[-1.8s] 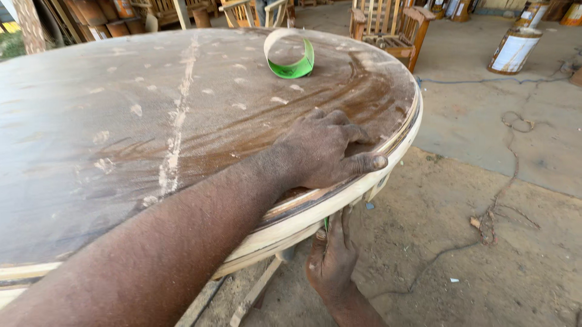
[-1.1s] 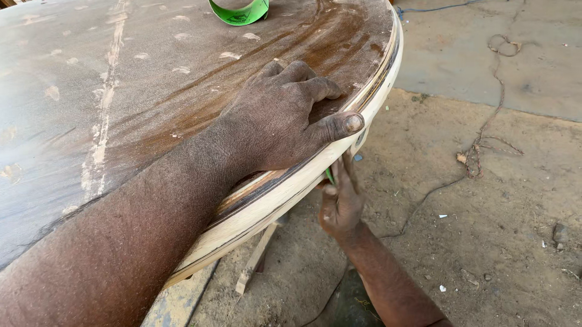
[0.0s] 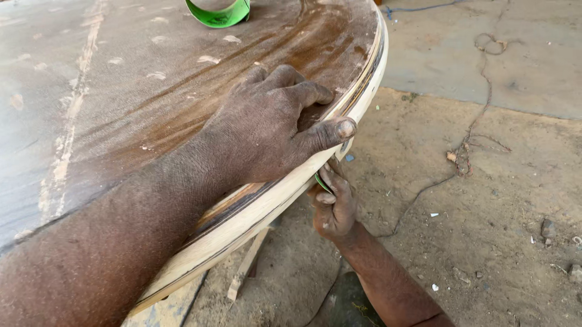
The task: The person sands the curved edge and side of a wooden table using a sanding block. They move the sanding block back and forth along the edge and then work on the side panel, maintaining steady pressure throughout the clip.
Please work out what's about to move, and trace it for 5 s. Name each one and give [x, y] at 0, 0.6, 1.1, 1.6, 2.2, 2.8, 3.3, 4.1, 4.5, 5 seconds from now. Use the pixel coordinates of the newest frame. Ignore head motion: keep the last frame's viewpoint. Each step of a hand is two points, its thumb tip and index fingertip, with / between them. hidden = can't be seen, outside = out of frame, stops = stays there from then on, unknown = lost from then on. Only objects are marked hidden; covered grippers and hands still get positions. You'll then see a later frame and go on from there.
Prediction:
folded green and maroon sandpaper: [323, 183] [323, 181] [320, 187] [322, 182] [318, 189] [333, 203] [311, 190] hidden hidden [216, 258]
left hand: [348, 132]/[321, 96] [354, 133]/[327, 96] [346, 134]/[322, 100] [346, 136]/[324, 97] [344, 134]/[320, 94] [347, 134]/[324, 91] [343, 129]/[319, 92] [359, 111]/[329, 81] [363, 171]/[328, 101] [221, 263]/[216, 242]
right hand: [325, 194]/[322, 168] [329, 191]/[330, 168] [326, 188]/[325, 168] [328, 193]/[328, 171] [319, 192]/[321, 168] [332, 207]/[339, 183] [303, 178]/[312, 158] [199, 281]/[197, 263] [274, 235]/[274, 219] outside/[282, 260]

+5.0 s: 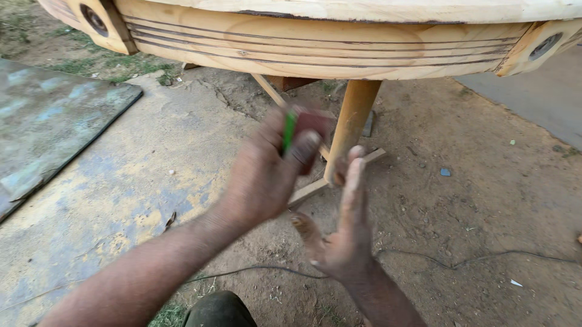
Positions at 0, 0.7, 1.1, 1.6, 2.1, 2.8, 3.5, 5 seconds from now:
folded green and maroon sandpaper: [306, 134] [278, 2] outside outside outside outside outside outside
left hand: [309, 138]/[312, 123] [312, 52]/[293, 8] [274, 37]/[256, 15] [279, 16]/outside unknown
right hand: [304, 213]/[375, 160] [480, 20]/outside [479, 55]/[555, 25] [413, 124]/[415, 105] [435, 132]/[420, 115] [405, 147]/[379, 126] [410, 148]/[374, 126] [385, 149]/[344, 130]

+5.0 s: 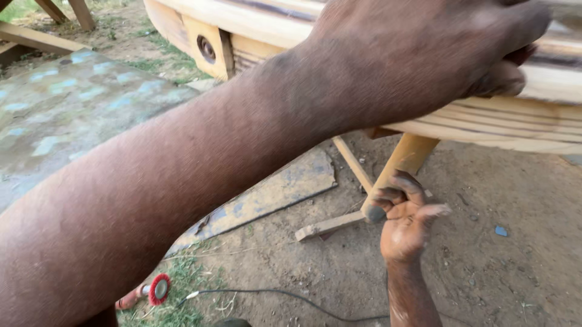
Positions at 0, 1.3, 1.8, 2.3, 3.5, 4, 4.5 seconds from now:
folded green and maroon sandpaper: [520, 55] [495, 57] [441, 53] hidden [438, 64] [514, 72] [462, 81]
left hand: [478, 81]/[476, 39] [460, 80]/[448, 44] [424, 70]/[428, 32] outside [465, 110]/[454, 41] [504, 115]/[478, 48] outside
right hand: [460, 215]/[408, 180] [444, 210]/[394, 179] [442, 209]/[397, 178] [413, 225]/[398, 191] [437, 216]/[390, 191] [447, 225]/[394, 195] [421, 217]/[380, 188]

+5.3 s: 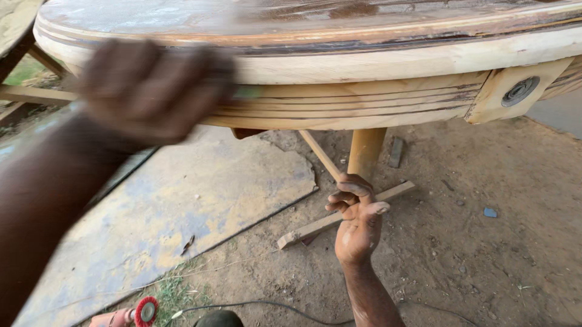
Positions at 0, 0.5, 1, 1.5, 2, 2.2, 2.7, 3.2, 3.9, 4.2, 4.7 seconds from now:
folded green and maroon sandpaper: [242, 92] [236, 91] [231, 91] [341, 96] [360, 85] [197, 99] [212, 99] [226, 86] [416, 85] [431, 89] [389, 87]
left hand: [258, 86]/[235, 39] [287, 59]/[283, 51] [203, 98]/[205, 87] [311, 112]/[316, 95] [422, 101]/[424, 76] [244, 105]/[237, 76] [222, 96]/[217, 79] [223, 71]/[224, 63] [392, 95]/[397, 82] [431, 78]/[423, 80] [467, 88]/[429, 95]
right hand: [385, 208]/[343, 187] [368, 205]/[327, 183] [403, 208]/[358, 181] [414, 214]/[369, 182] [435, 230]/[376, 192] [467, 231]/[408, 193] [498, 233]/[438, 195] [472, 216]/[426, 181] [506, 260]/[429, 208] [510, 259]/[432, 209] [497, 250]/[425, 203]

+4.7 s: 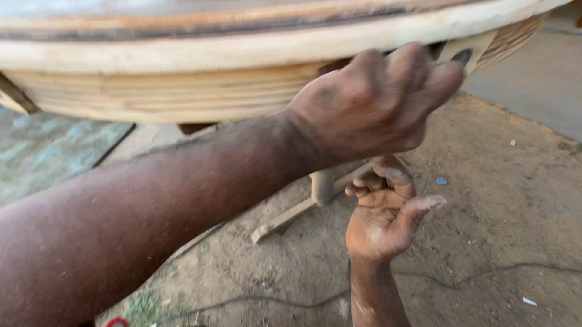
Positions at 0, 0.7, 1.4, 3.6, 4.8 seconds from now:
folded green and maroon sandpaper: [338, 66] [197, 99] [91, 90] hidden [124, 45]
left hand: [405, 63]/[374, 71] [224, 101]/[228, 76] [91, 99]/[84, 92] unknown
right hand: [444, 208]/[382, 175] [438, 205]/[380, 174] [423, 190]/[370, 165] [211, 82]/[166, 78] [134, 38]/[116, 22]

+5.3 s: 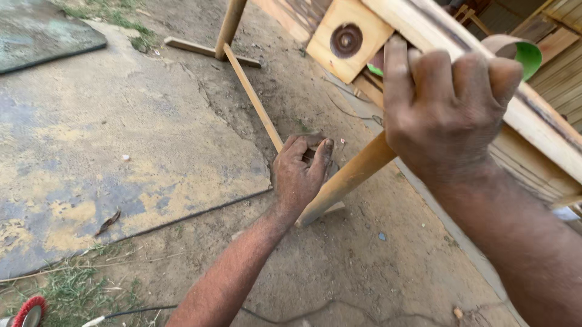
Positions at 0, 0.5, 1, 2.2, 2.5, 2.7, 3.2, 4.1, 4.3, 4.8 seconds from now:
folded green and maroon sandpaper: [376, 65] [396, 67] [443, 105] [440, 104] [387, 71] [466, 132] [500, 154] [376, 72] [477, 176] [447, 115]
left hand: [329, 142]/[323, 142] [328, 147]/[324, 146] [315, 139]/[311, 140] [320, 144]/[314, 147] [320, 143]/[315, 146] [326, 150]/[320, 151] [323, 148]/[317, 149] [336, 154]/[324, 159] [334, 151]/[326, 153] [341, 151]/[335, 152]
right hand: [403, 82]/[424, 60] [411, 72]/[425, 54] [430, 91]/[449, 81] [442, 107]/[459, 101] [430, 94]/[441, 94] [457, 115]/[466, 122] [462, 130]/[473, 127] [399, 95]/[424, 73] [456, 143]/[483, 135] [435, 100]/[442, 90]

